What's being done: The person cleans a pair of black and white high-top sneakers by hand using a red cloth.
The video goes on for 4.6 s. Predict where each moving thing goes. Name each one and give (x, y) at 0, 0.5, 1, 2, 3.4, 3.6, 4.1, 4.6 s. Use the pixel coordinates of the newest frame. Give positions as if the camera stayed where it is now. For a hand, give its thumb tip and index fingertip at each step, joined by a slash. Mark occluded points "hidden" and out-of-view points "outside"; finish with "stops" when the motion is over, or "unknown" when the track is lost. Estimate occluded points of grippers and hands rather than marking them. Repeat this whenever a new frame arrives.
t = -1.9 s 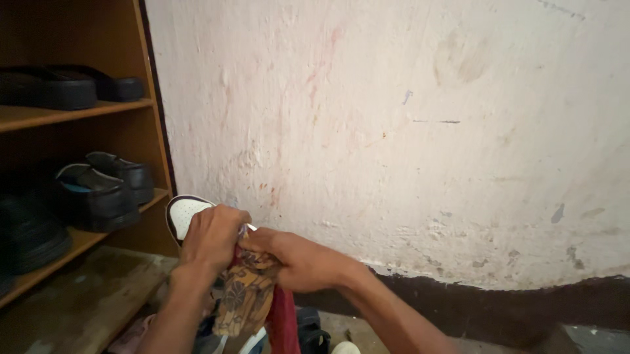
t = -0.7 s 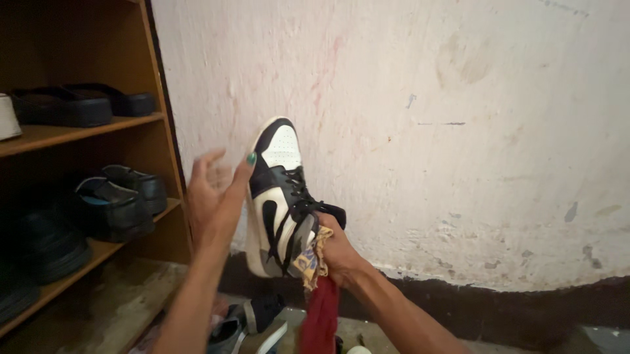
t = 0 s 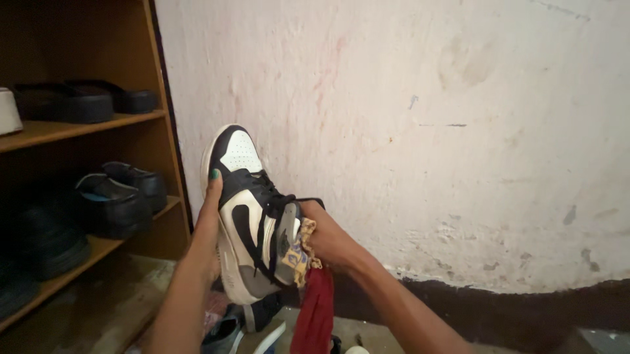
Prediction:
black and white high-top sneaker: (250, 214) (238, 207) (245, 209) (226, 198) (234, 196) (243, 195) (248, 199) (248, 204)
red patterned cloth: (313, 293) (299, 294) (296, 305) (285, 305) (276, 317) (275, 320) (299, 323) (293, 316)
left hand: (218, 178)/(251, 187) (198, 172)/(251, 183) (206, 174)/(239, 180) (186, 168)/(233, 170) (191, 162)/(238, 169) (202, 159)/(244, 169) (209, 168)/(251, 177) (212, 165)/(252, 180)
right hand: (280, 231)/(274, 224) (297, 241)/(270, 225) (260, 231)/(246, 232) (267, 257)/(248, 254) (264, 263)/(252, 254) (247, 277)/(228, 273) (252, 256)/(243, 246) (257, 248)/(238, 239)

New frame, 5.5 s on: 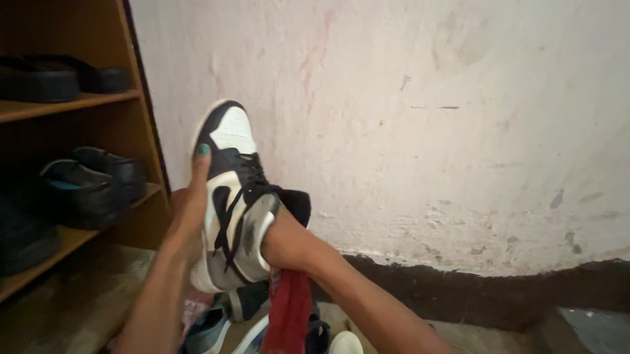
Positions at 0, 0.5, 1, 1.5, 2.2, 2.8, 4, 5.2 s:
black and white high-top sneaker: (234, 197) (233, 200) (236, 198) (237, 191) (227, 196) (237, 206) (234, 200) (250, 201)
red patterned cloth: (288, 309) (279, 323) (282, 320) (278, 320) (282, 323) (283, 327) (295, 324) (289, 324)
left hand: (207, 155)/(220, 185) (210, 150)/(229, 179) (212, 150)/(224, 179) (210, 149)/(218, 181) (196, 147)/(229, 171) (203, 161)/(241, 178) (199, 153)/(224, 180) (222, 148)/(230, 191)
right hand: (247, 243)/(232, 225) (239, 258)/(228, 248) (237, 254)/(231, 241) (230, 245)/(227, 237) (228, 271)/(224, 259) (233, 255)/(228, 251) (238, 234)/(229, 231) (238, 272)/(237, 269)

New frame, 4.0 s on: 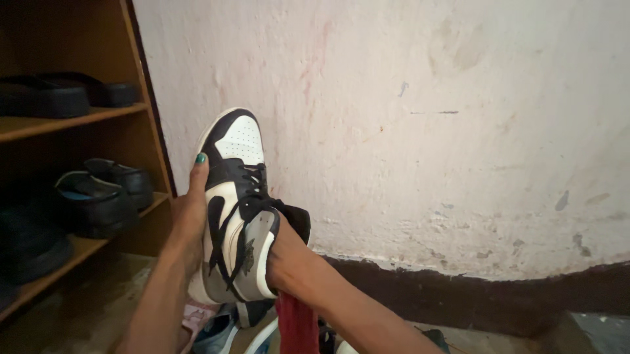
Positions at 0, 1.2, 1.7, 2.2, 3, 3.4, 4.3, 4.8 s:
black and white high-top sneaker: (236, 205) (252, 205) (261, 214) (258, 207) (269, 213) (296, 165) (280, 164) (285, 148)
red patterned cloth: (297, 325) (292, 324) (295, 320) (290, 317) (288, 325) (283, 291) (255, 306) (265, 303)
left hand: (201, 160)/(226, 185) (223, 155)/(233, 196) (245, 164)/(250, 201) (235, 161)/(243, 199) (260, 172)/(256, 204) (218, 169)/(228, 185) (202, 153)/(233, 145) (198, 143)/(228, 132)
right hand: (240, 237)/(232, 235) (241, 274)/(241, 272) (255, 268)/(252, 264) (257, 270)/(251, 264) (252, 268)/(243, 256) (270, 201)/(270, 185) (245, 204)/(230, 203) (249, 189)/(234, 183)

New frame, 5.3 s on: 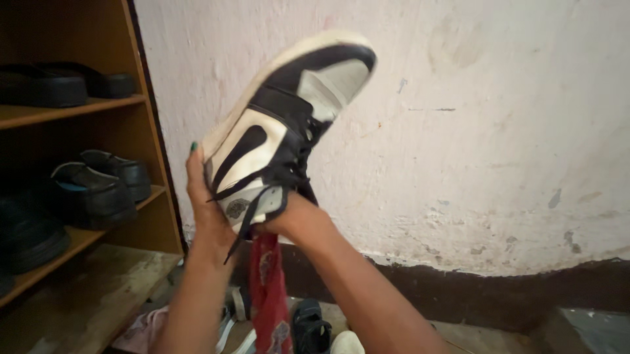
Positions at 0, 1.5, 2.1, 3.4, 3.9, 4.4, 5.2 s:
black and white high-top sneaker: (278, 133) (281, 156) (275, 141) (217, 122) (223, 131) (241, 159) (248, 184)
red patterned cloth: (269, 293) (256, 294) (241, 293) (307, 243) (288, 293) (293, 295) (298, 304)
left hand: (197, 143)/(240, 131) (196, 131)/(233, 128) (175, 125)/(203, 121) (138, 156)/(181, 134) (159, 175)/(199, 154) (252, 173)/(265, 173) (243, 185)/(264, 192)
right hand: (245, 214)/(241, 201) (242, 205)/(234, 205) (239, 190)/(228, 193) (275, 187)/(268, 188) (248, 189)/(253, 170) (278, 190)/(281, 190) (284, 217)/(280, 201)

